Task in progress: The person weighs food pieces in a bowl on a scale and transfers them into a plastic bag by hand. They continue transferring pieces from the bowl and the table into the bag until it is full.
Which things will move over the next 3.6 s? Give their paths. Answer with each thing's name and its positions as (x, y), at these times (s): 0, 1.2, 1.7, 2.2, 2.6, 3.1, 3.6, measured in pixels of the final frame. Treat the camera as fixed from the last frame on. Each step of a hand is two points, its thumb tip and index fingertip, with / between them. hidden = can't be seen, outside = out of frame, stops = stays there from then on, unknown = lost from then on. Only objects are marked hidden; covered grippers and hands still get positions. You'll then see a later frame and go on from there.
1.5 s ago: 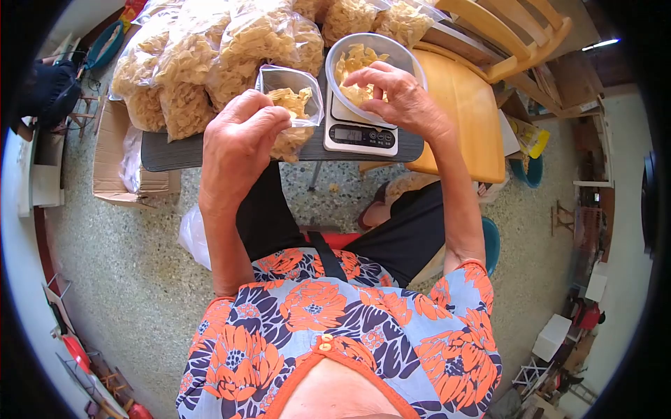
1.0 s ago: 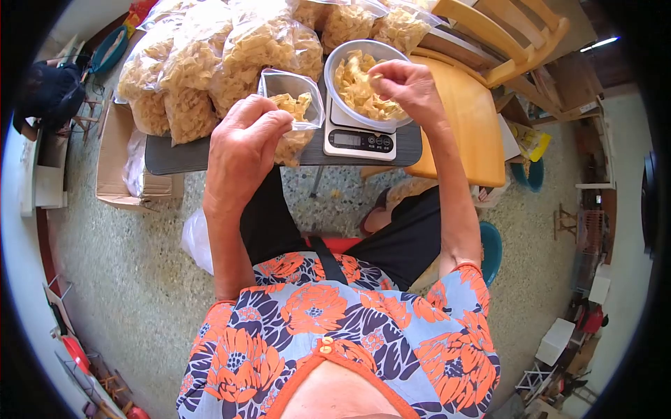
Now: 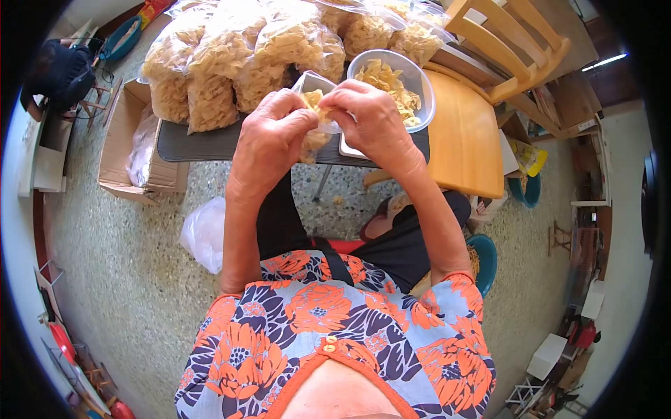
pinch of yellow dried food pieces: hidden (389, 101) (382, 83) hidden hidden hidden hidden
pinch of yellow dried food pieces: hidden hidden hidden hidden hidden (394, 82) (347, 88)
right hand: (332, 109)/(326, 104) (397, 100)/(394, 93) (395, 81)/(389, 79) (364, 96)/(347, 90) (391, 99)/(384, 91) (402, 87)/(400, 86) (368, 89)/(370, 86)

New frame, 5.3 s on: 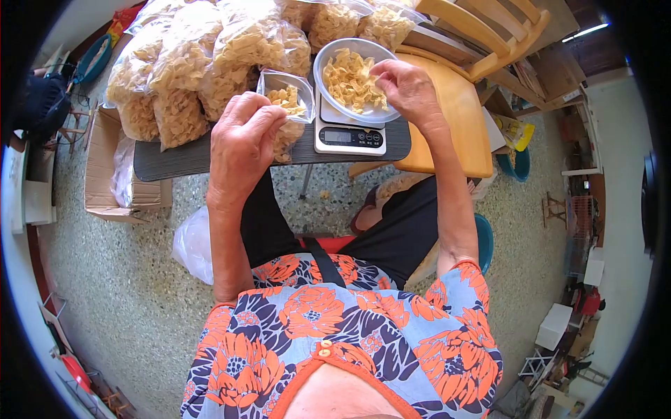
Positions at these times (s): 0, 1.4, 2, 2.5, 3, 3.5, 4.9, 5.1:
small clear zip bag of food pieces: (287, 111) (290, 110) (287, 114) (280, 121) (281, 113) (274, 106) stops
pinch of yellow dried food pieces: (370, 81) (386, 60) (291, 96) hidden hidden hidden hidden hidden
pinch of yellow dried food pieces: hidden hidden hidden hidden (341, 74) (374, 61) hidden hidden
right hand: (380, 79)/(377, 69) (404, 55)/(396, 50) (304, 83)/(300, 75) (292, 101)/(275, 97) (344, 75)/(341, 64) (380, 57)/(377, 57) (345, 76)/(348, 63) (340, 79)/(342, 67)

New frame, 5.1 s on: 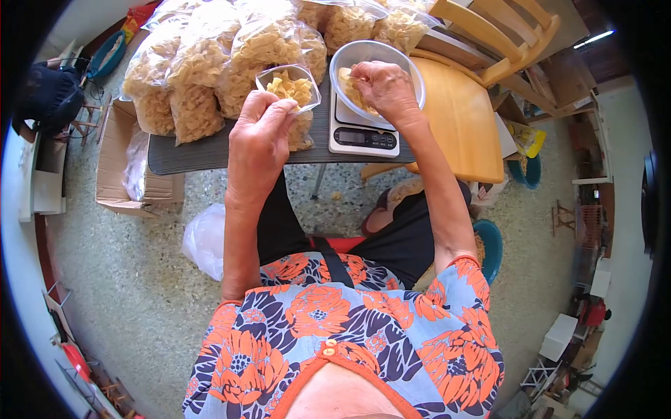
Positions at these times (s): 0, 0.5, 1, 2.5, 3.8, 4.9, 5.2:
pinch of yellow dried food pieces: (353, 79) (394, 56) (287, 100) hidden hidden hidden hidden
pinch of yellow dried food pieces: hidden hidden hidden hidden hidden (397, 52) (296, 92)
left hand: (291, 115)/(294, 105) (295, 120)/(295, 112) (292, 124)/(290, 119) (295, 125)/(297, 117) (295, 132)/(294, 124) (301, 122)/(299, 118) (302, 131)/(304, 123)
right hand: (354, 81)/(356, 69) (395, 56)/(392, 55) (307, 105)/(305, 99) (370, 80)/(367, 75) (333, 80)/(316, 79) (395, 53)/(391, 52) (309, 87)/(304, 81)

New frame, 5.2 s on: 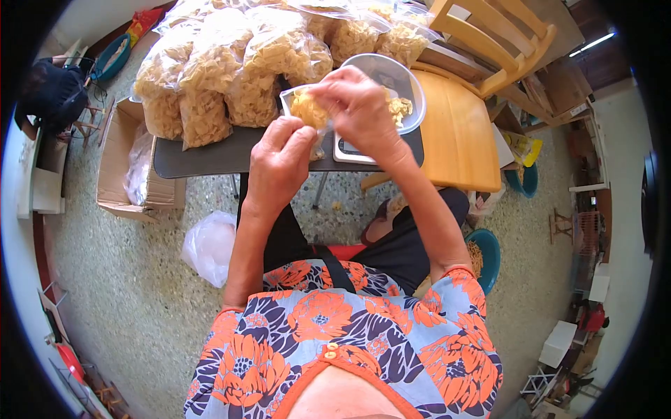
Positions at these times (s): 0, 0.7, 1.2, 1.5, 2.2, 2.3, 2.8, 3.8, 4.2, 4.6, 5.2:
small clear zip bag of food pieces: (307, 117) (304, 119) (308, 118) (310, 118) (309, 118) (308, 118) (306, 120) (306, 117) (306, 118) (299, 139) (286, 143)
pinch of yellow dried food pieces: hidden hidden hidden (366, 92) (354, 81) (317, 95) hidden hidden hidden hidden hidden
pinch of yellow dried food pieces: hidden hidden hidden hidden hidden hidden hidden (373, 77) (344, 76) (287, 112) hidden
left hand: (310, 140)/(312, 132) (302, 142)/(302, 134) (305, 142)/(306, 134) (307, 139)/(308, 132) (308, 137)/(308, 133) (307, 138)/(308, 133) (301, 138)/(301, 133) (303, 135)/(303, 128) (304, 137)/(303, 130) (291, 145)/(293, 138) (294, 117)/(290, 111)
right hand: (318, 98)/(313, 92) (368, 80)/(365, 72) (375, 99)/(371, 92) (374, 98)/(371, 97) (364, 81)/(361, 74) (325, 96)/(324, 90) (335, 94)/(330, 88) (379, 79)/(378, 77) (346, 85)/(346, 79) (299, 124)/(293, 120) (314, 112)/(302, 99)

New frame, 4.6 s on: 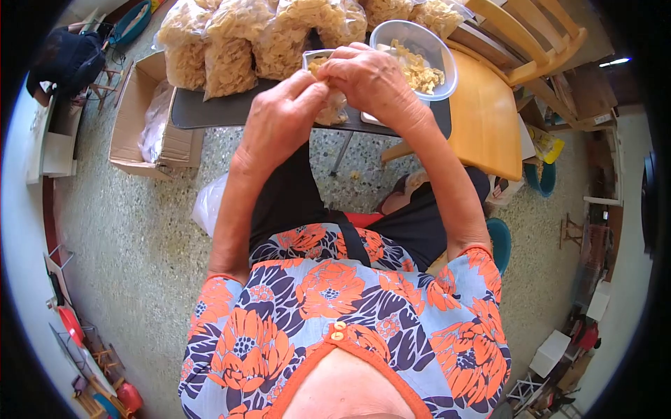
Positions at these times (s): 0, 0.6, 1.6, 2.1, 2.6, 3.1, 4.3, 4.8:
small clear zip bag of food pieces: (328, 94) (314, 97) (328, 79) (339, 76) (337, 85) (340, 79) (341, 70) (341, 70)
left hand: (319, 100)/(322, 92) (325, 71)/(322, 64) (321, 96)/(330, 74) (326, 107)/(321, 88) (322, 92)/(322, 85) (322, 91)/(322, 82) (335, 82)/(334, 73) (336, 82)/(335, 73)
right hand: (329, 80)/(324, 75) (346, 69)/(334, 54) (350, 78)/(356, 72) (357, 72)/(360, 73) (359, 87)/(364, 84) (356, 81)/(363, 77) (432, 60)/(427, 50) (415, 71)/(409, 59)

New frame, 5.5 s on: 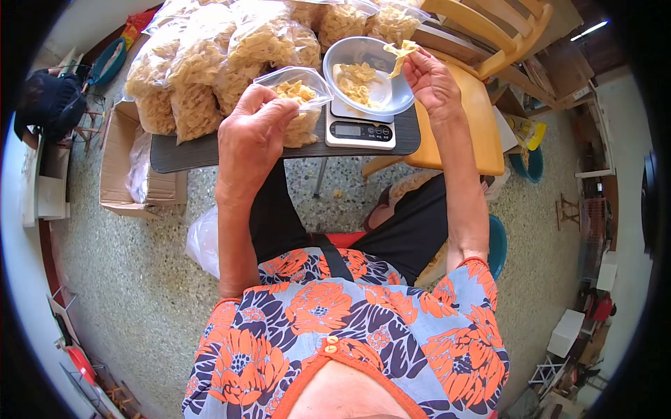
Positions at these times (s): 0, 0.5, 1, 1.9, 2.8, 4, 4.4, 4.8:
pinch of yellow dried food pieces: (401, 54) (287, 86) hidden hidden hidden hidden hidden hidden
pinch of yellow dried food pieces: hidden hidden hidden (392, 67) (291, 106) hidden hidden hidden
pinch of yellow dried food pieces: hidden hidden hidden hidden hidden (362, 75) (362, 66) (362, 53)
left hand: (295, 114)/(293, 105) (288, 118)/(290, 109) (290, 120)/(292, 112) (289, 117)/(286, 109) (285, 126)/(286, 120) stops
right hand: (411, 52)/(408, 45) (296, 82)/(293, 75) (299, 93)/(295, 88) (392, 57)/(388, 54) (296, 100)/(290, 96) (370, 82)/(361, 68) (372, 67)/(368, 65) (366, 52)/(361, 47)

